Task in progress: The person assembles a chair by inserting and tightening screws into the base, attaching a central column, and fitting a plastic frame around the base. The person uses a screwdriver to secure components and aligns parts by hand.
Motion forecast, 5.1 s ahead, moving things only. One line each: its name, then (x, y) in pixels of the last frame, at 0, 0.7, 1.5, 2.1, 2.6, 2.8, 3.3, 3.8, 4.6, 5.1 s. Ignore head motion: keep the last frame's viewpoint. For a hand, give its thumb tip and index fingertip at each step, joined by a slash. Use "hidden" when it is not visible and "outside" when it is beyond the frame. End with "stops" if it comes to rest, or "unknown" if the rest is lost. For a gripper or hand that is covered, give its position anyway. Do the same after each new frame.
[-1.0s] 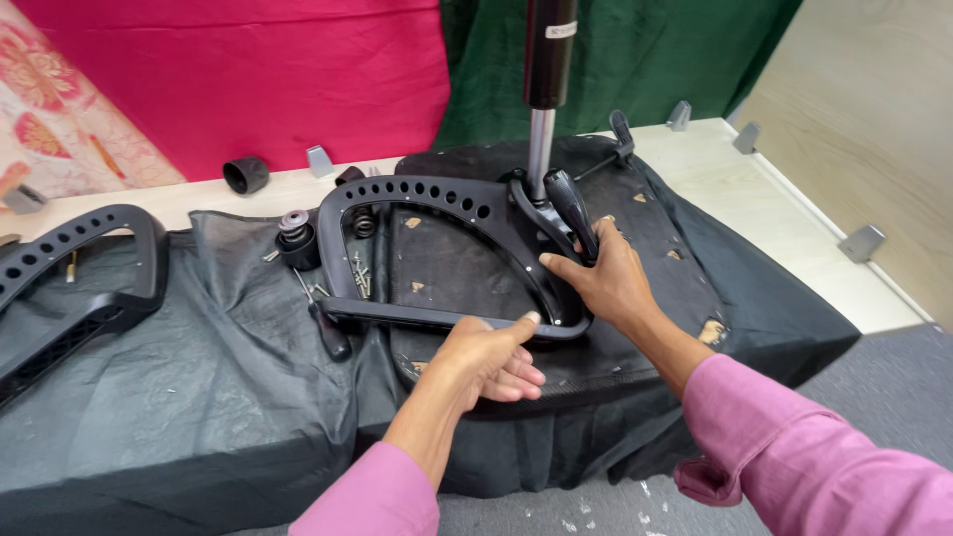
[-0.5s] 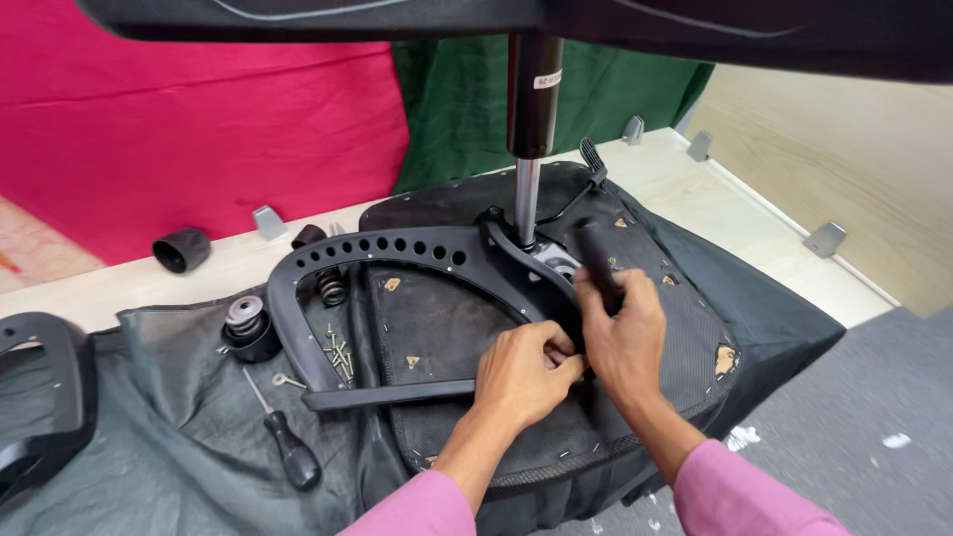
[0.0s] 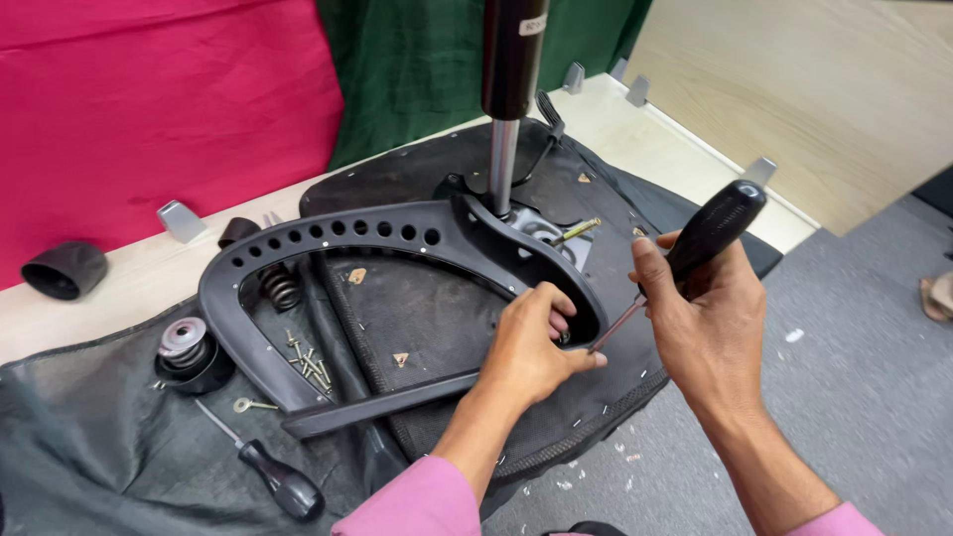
large black-handled screwdriver: (688, 256) (654, 287) (566, 257) (611, 260) (661, 276) (652, 286) (660, 290) (633, 313) (642, 295) (653, 278)
left hand: (605, 363)/(568, 313) (610, 358)/(565, 327) (592, 314)/(576, 320) (591, 326)/(572, 330) (605, 363)/(556, 322) (607, 363)/(557, 320) (607, 361)/(557, 325) (611, 353)/(560, 321) (610, 355)/(553, 321) (555, 329)/(530, 299)
right hand: (646, 243)/(660, 252) (625, 288)/(623, 289) (620, 292)/(654, 248) (601, 284)/(646, 179) (656, 295)/(702, 214) (649, 305)/(692, 224) (655, 297)/(707, 232) (646, 328)/(647, 273) (649, 293)/(669, 238) (669, 288)/(681, 228)

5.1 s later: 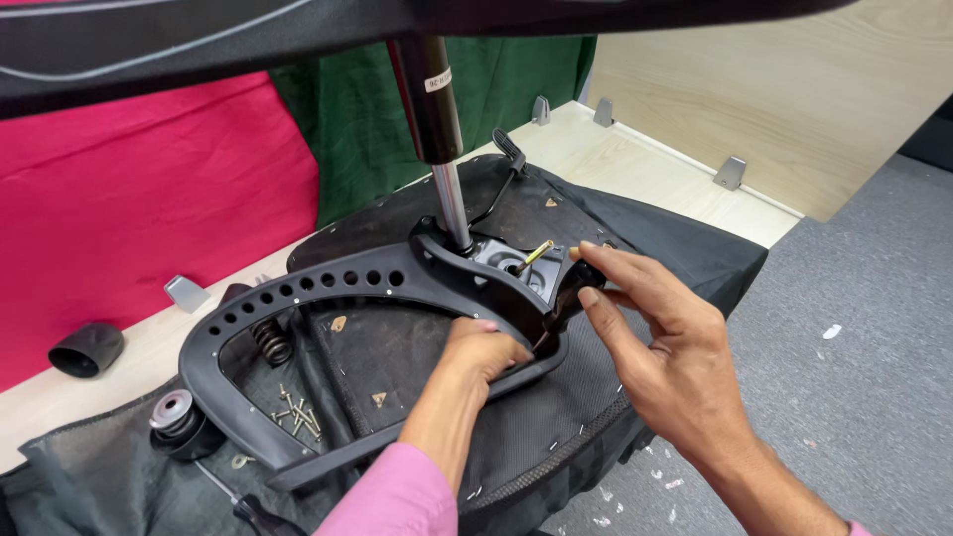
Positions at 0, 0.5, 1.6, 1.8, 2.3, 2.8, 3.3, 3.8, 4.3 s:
large black-handled screwdriver: (569, 298) (574, 299) (574, 299) (581, 293) (592, 299) (589, 299) (584, 296) (587, 305) (591, 295)
left hand: (531, 353)/(505, 326) (522, 338)/(500, 343) (515, 337)/(498, 334) (521, 333)/(497, 332) (522, 330)/(502, 338) (493, 325)/(482, 323) (516, 341)/(530, 334) (515, 335)/(502, 331) (540, 377)/(525, 359)
right hand: (584, 306)/(586, 248) (584, 299)/(597, 245) (583, 285)/(585, 244) (602, 285)/(602, 244) (598, 293)/(619, 250) (610, 293)/(626, 241) (603, 294)/(613, 245) (599, 299)/(608, 254) (619, 295)/(624, 251)

